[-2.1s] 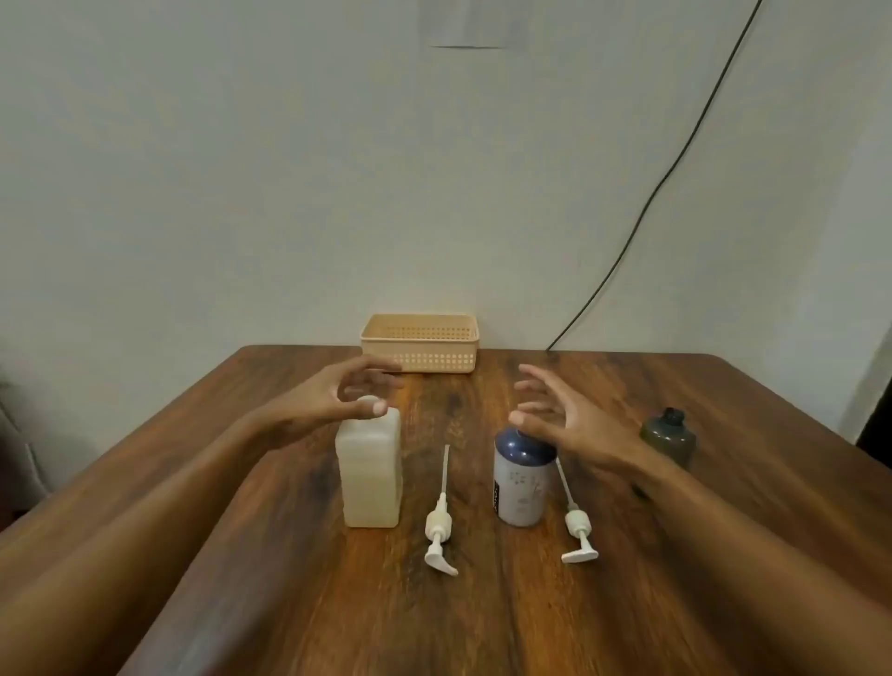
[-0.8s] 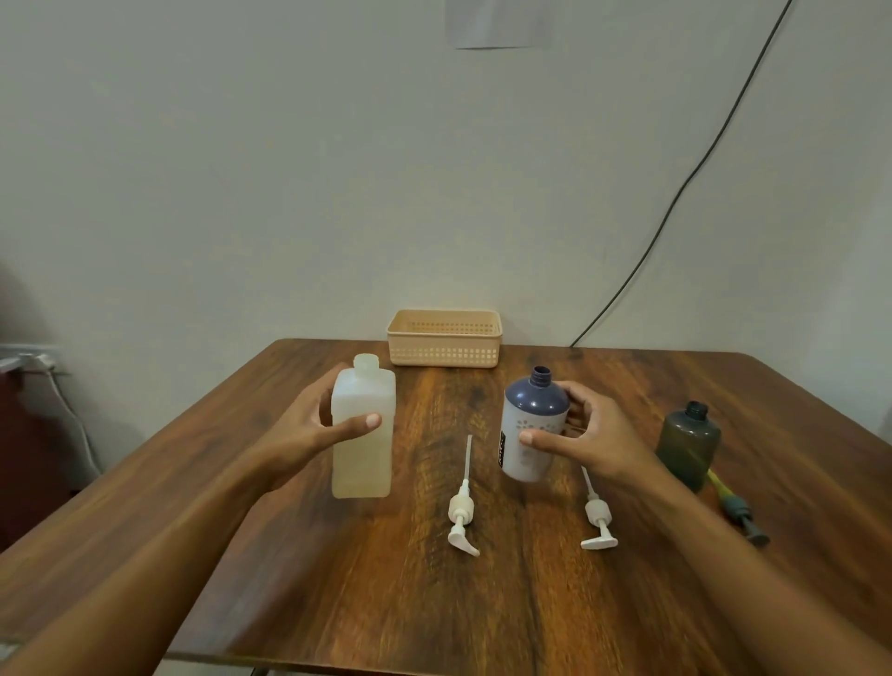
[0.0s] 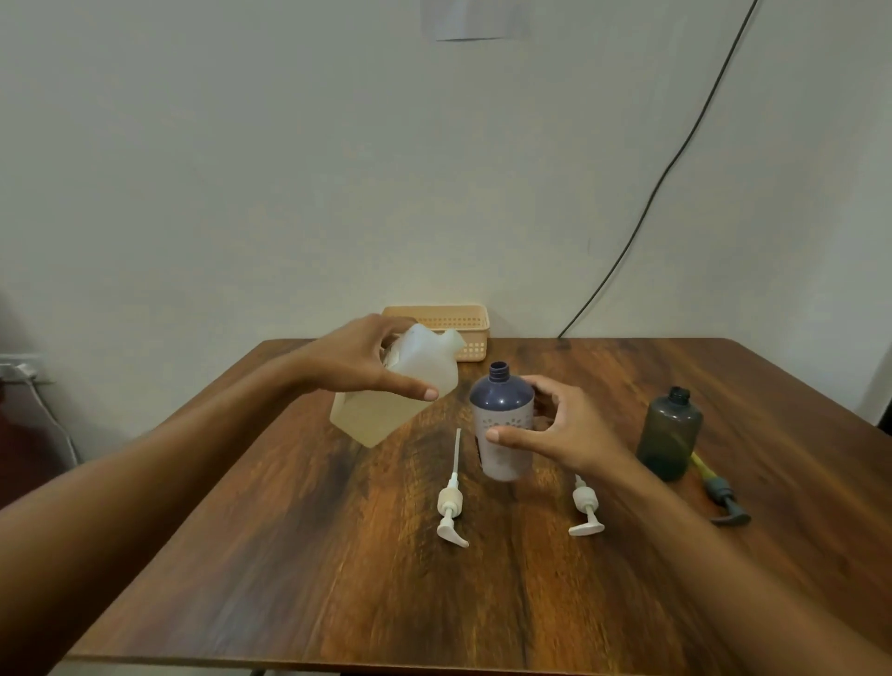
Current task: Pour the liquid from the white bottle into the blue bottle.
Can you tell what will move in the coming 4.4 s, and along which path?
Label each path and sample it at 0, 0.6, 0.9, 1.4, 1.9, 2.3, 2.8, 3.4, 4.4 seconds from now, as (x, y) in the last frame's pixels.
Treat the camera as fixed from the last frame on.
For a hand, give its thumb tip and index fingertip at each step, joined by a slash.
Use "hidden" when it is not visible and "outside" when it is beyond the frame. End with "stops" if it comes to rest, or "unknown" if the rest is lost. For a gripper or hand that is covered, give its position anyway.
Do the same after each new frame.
translucent white square bottle: (396, 386) (404, 380) stops
left hand: (435, 389)/(434, 344) (440, 387)/(448, 338) (443, 393)/(454, 342) (445, 396)/(457, 347) (444, 396)/(458, 349) (445, 396)/(461, 352) stops

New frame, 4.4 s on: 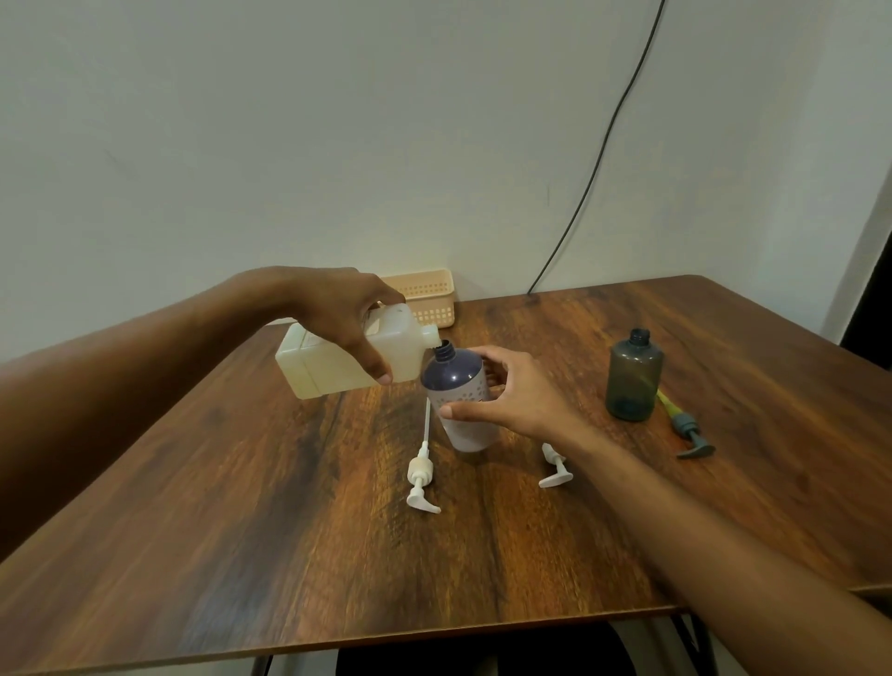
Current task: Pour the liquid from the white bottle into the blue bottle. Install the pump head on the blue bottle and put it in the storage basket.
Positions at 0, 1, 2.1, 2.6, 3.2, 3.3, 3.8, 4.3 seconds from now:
translucent white square bottle: (354, 351) (358, 354) (363, 361) (376, 373) (369, 363) (365, 365) (347, 392) (334, 411)
blue bottle with white label: (460, 399) (463, 401) (465, 402) (468, 400) (476, 386) (478, 383) stops
left hand: (393, 372)/(408, 325) (395, 377)/(412, 327) (400, 376)/(415, 326) (409, 385)/(413, 335) (393, 356)/(384, 306) (384, 354)/(373, 307) (362, 381)/(346, 340) (346, 401)/(330, 365)
right hand: (445, 404)/(460, 348) (448, 407)/(461, 352) (452, 407)/(465, 349) (453, 406)/(468, 348) (459, 389)/(477, 339) (464, 388)/(482, 338) stops

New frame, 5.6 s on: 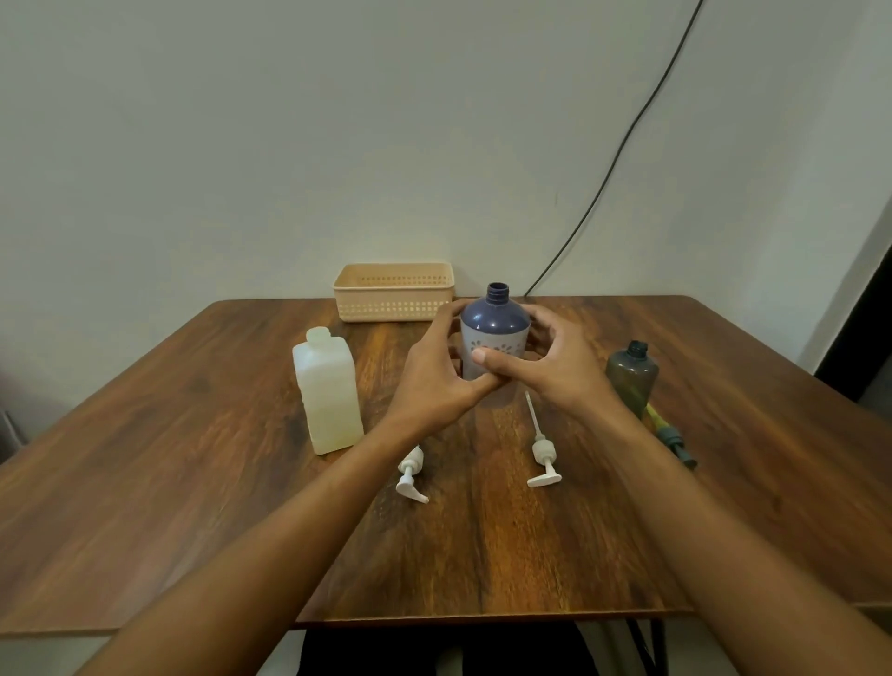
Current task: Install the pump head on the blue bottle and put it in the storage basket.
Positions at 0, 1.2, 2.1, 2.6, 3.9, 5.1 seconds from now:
blue bottle with white label: (493, 337) (459, 365) (461, 367) (470, 365) (476, 376) (486, 366)
white pump head: (544, 450) (540, 387) (513, 212) (482, 284) (482, 320) (498, 306)
left hand: (514, 372)/(479, 302) (481, 379)/(442, 321) (480, 386)/(444, 323) (491, 384)/(452, 321) (499, 392)/(461, 329) (511, 386)/(471, 317)
right hand: (479, 355)/(505, 305) (552, 398)/(527, 364) (512, 231)/(504, 209) (479, 296)/(471, 277) (482, 317)/(472, 308) (471, 313)/(495, 307)

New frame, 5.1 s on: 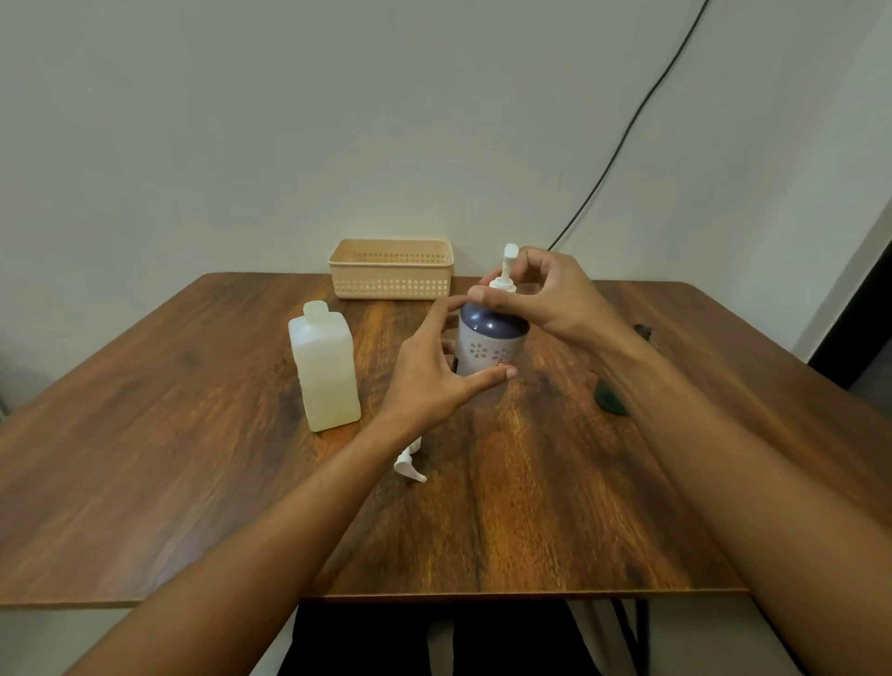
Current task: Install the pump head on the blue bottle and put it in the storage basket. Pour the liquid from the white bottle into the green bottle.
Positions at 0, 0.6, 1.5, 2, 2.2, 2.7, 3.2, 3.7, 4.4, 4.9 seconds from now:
blue bottle with white label: (489, 346) (487, 346) (458, 272) (380, 145) (362, 167) (357, 233) (356, 243) stops
white pump head: (503, 284) (500, 281) (464, 207) (386, 87) (362, 124) (355, 204) (356, 218) stops
left hand: (515, 367)/(475, 295) (518, 364)/(470, 295) (486, 285)/(436, 227) (401, 148)/(391, 116) (367, 156)/(371, 153) (339, 224)/(350, 228) (336, 234)/(345, 237) (334, 217)/(330, 204) (354, 279)/(354, 264) (350, 354)/(340, 313)
right hand: (476, 290)/(500, 286) (477, 284)/(488, 281) (472, 247)/(479, 224) (397, 118)/(412, 120) (370, 150)/(387, 145) (357, 227)/(371, 221) (357, 240)/(368, 244) (365, 224)/(384, 214) (447, 216)/(457, 199) (601, 217)/(604, 197)

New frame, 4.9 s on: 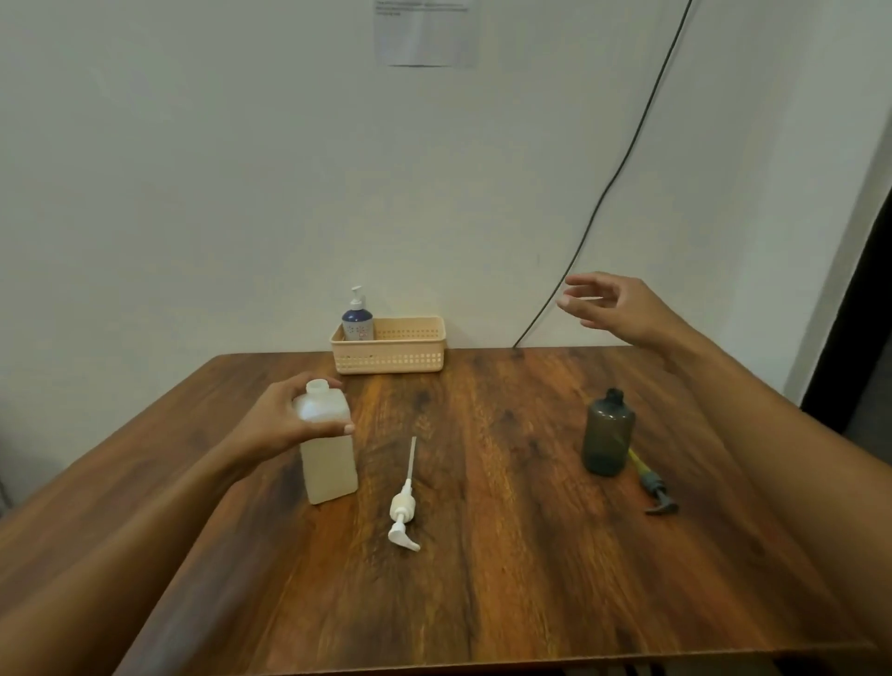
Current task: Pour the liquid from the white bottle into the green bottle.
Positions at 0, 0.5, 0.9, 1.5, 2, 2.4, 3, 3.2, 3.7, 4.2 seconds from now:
translucent white square bottle: (326, 443) (324, 442) (329, 429) (399, 361) (395, 356) (388, 353) (383, 350) (381, 345) (384, 341) (382, 337)
dark green bottle: (608, 433) (607, 435) (593, 410) (508, 361) (480, 379) (480, 374) (478, 378) (479, 380) stops
left hand: (346, 426)/(338, 389) (339, 448)/(326, 399) (344, 432)/(328, 388) (418, 348)/(405, 318) (428, 357)/(424, 322) (424, 356)/(424, 325) (421, 356)/(421, 326) (420, 357)/(420, 323) (424, 352)/(430, 318) (424, 355)/(429, 319)
right hand: (559, 298)/(564, 280) (595, 440)/(608, 397) (578, 422)/(596, 388) (498, 371)/(514, 332) (470, 391)/(481, 347) (470, 384)/(481, 338) (469, 385)/(478, 335) (470, 388)/(478, 337) (474, 392)/(482, 345) (471, 394)/(482, 344)

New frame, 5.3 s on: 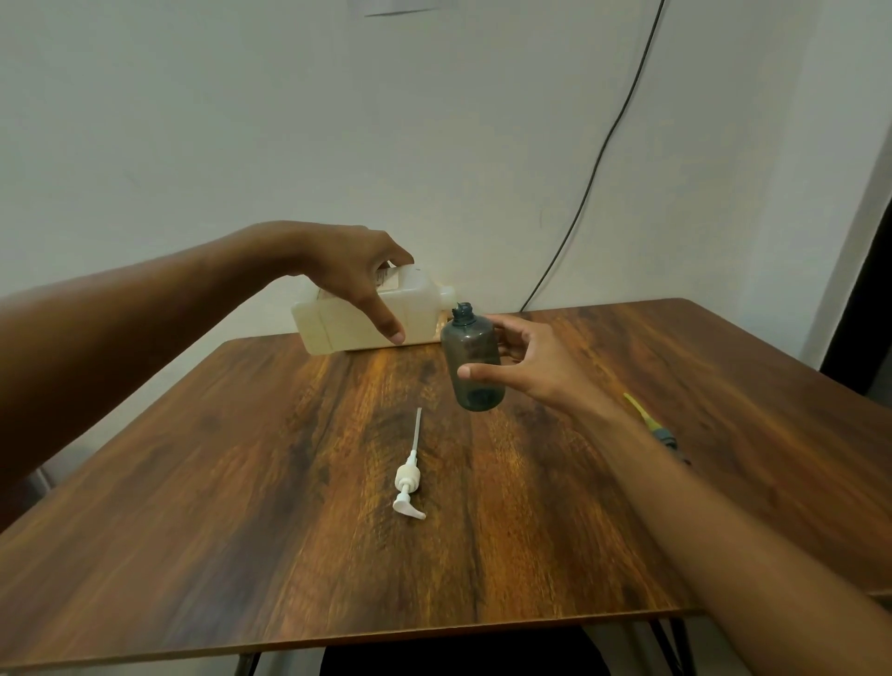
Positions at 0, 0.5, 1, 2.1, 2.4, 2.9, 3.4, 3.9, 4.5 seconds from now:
translucent white square bottle: (371, 311) (371, 314) (370, 316) (372, 317) (373, 315) (375, 317) (376, 320) (375, 325) (381, 342)
left hand: (407, 331)/(418, 290) (406, 331)/(417, 291) (403, 336)/(414, 294) (402, 338)/(415, 295) (404, 336)/(416, 292) (406, 338)/(417, 296) (406, 341)/(418, 298) (405, 346)/(416, 303) (406, 350)/(411, 306)

